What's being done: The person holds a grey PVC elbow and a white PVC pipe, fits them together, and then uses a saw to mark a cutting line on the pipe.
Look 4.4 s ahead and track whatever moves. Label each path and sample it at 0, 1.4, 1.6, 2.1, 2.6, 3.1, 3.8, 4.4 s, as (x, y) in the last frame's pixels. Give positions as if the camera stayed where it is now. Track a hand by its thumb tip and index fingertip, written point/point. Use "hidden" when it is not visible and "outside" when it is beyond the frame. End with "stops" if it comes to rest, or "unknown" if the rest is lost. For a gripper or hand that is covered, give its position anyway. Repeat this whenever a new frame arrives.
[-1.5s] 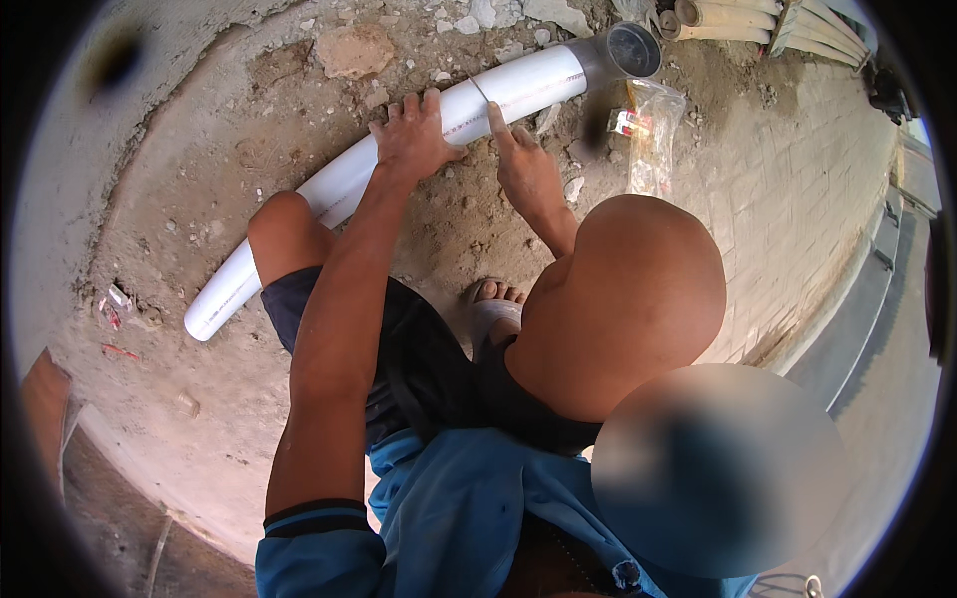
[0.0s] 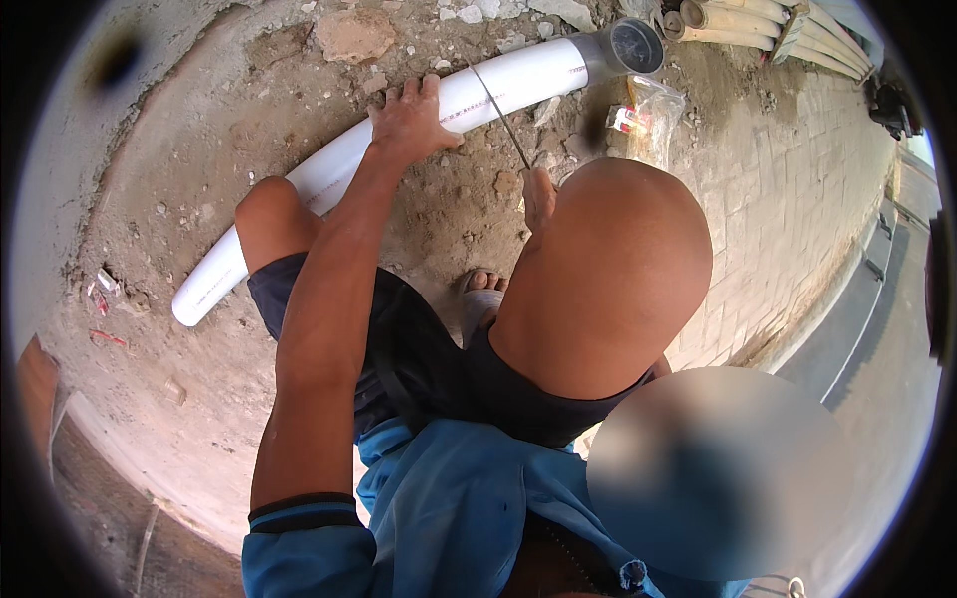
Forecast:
thin hacksaw blade: (502, 121) (493, 99) (510, 122) (486, 97) (509, 133) (502, 118) (504, 125) (486, 93)
right hand: (515, 164)/(522, 160) (499, 125)/(508, 117) (517, 156)/(527, 151) (490, 109)/(500, 119) (507, 134)/(514, 148) (519, 140)/(516, 164) (521, 157)/(523, 178) (500, 109)/(496, 133)

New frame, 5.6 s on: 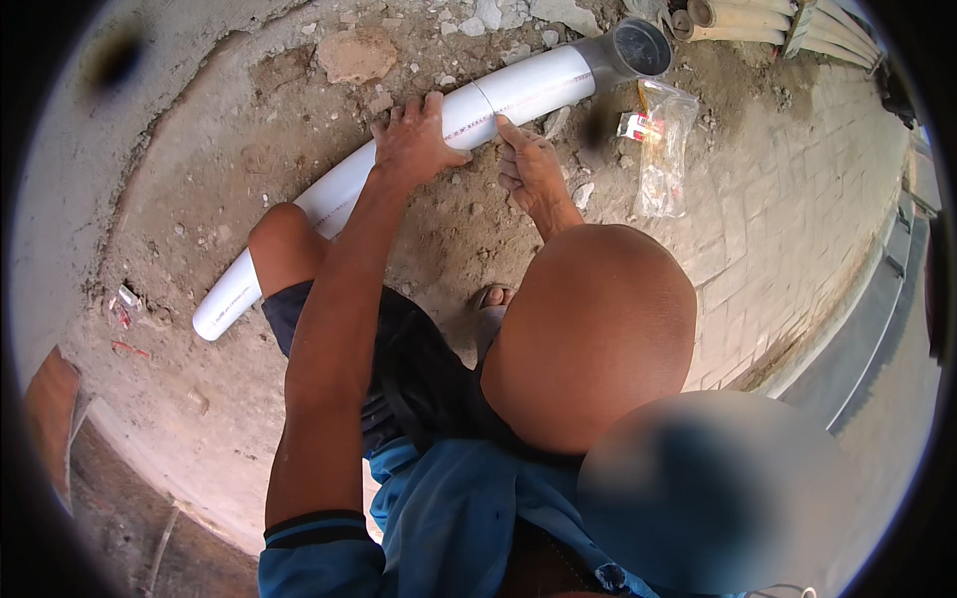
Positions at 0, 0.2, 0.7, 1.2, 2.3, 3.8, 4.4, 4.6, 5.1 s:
thin hacksaw blade: (493, 111) (511, 142) (519, 139) (504, 126) (509, 146) (503, 150) (508, 129) (516, 149) (515, 140)
right hand: (502, 118)/(506, 143) (519, 161)/(528, 183) (543, 163)/(543, 188) (516, 148)/(515, 165) (526, 176)/(518, 199) (518, 190)/(531, 198) (519, 170)/(534, 172) (531, 194)/(545, 195) (532, 181)/(545, 184)

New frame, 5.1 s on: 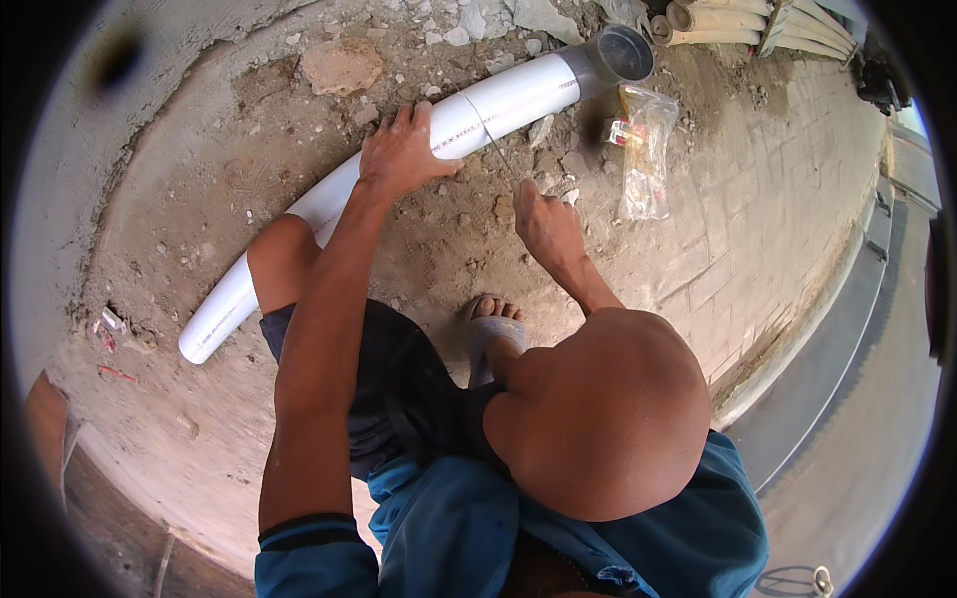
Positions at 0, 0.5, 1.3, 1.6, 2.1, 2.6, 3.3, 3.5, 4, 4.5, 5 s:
thin hacksaw blade: (498, 151) (491, 130) (492, 132) (497, 144) (491, 135) (503, 163) (488, 141) (490, 139) (487, 146) (497, 163) (492, 143)
right hand: (517, 190)/(529, 193) (498, 163)/(511, 165) (500, 164)/(514, 165) (506, 173)/(521, 178) (495, 159)/(507, 161) (512, 193)/(522, 198) (492, 161)/(505, 166) (502, 169)/(509, 171) (499, 186)/(510, 183) (515, 213)/(526, 206) (502, 175)/(510, 170)

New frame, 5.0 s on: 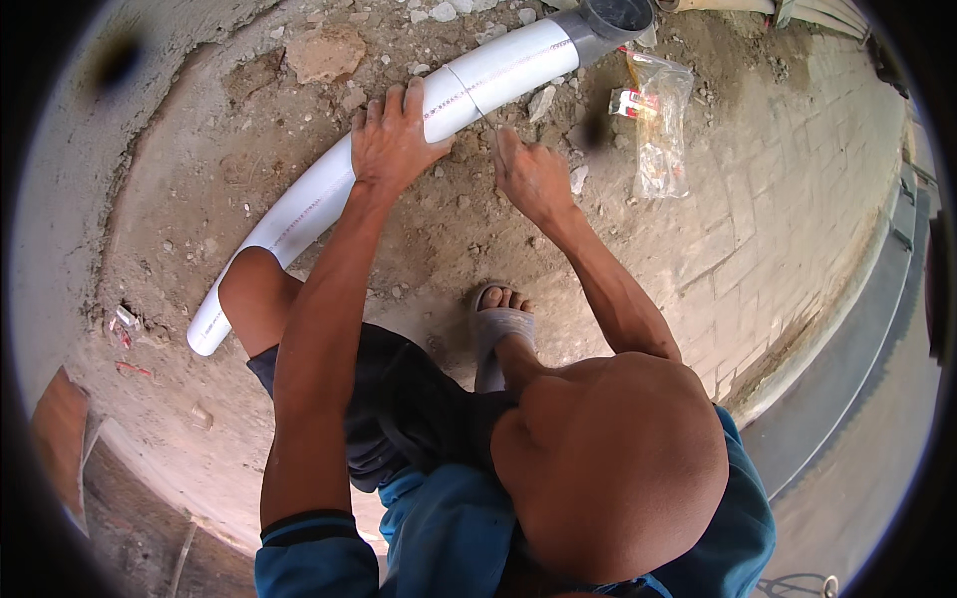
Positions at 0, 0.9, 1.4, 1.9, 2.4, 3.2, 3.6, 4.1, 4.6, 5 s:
thin hacksaw blade: (486, 120) (478, 118) (494, 142) (491, 144) (481, 110) (481, 117) (481, 118) (482, 140) (498, 161) (499, 163)
right hand: (498, 153)/(508, 147) (487, 144)/(498, 141) (517, 200)/(527, 187) (511, 193)/(523, 184) (490, 145)/(501, 144) (483, 141)/(494, 134) (483, 145)/(492, 139) (491, 171)/(502, 170) (508, 203)/(518, 192) (511, 200)/(523, 193)

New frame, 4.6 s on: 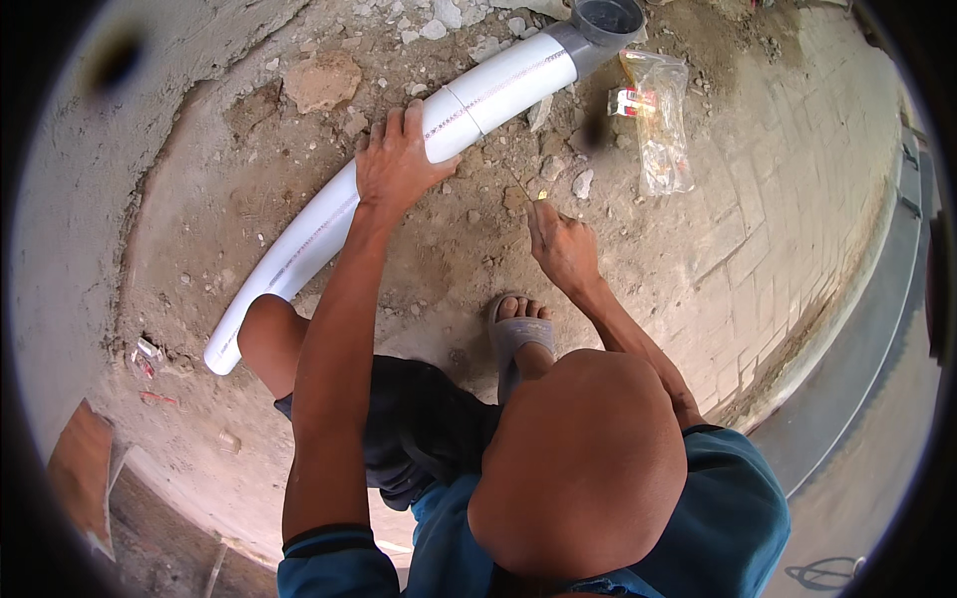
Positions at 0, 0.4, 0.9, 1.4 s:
thin hacksaw blade: (508, 169) (509, 171) (496, 147) (487, 130)
right hand: (522, 210)/(531, 198) (524, 206)/(535, 199) (509, 182)/(517, 173) (492, 149)/(502, 148)

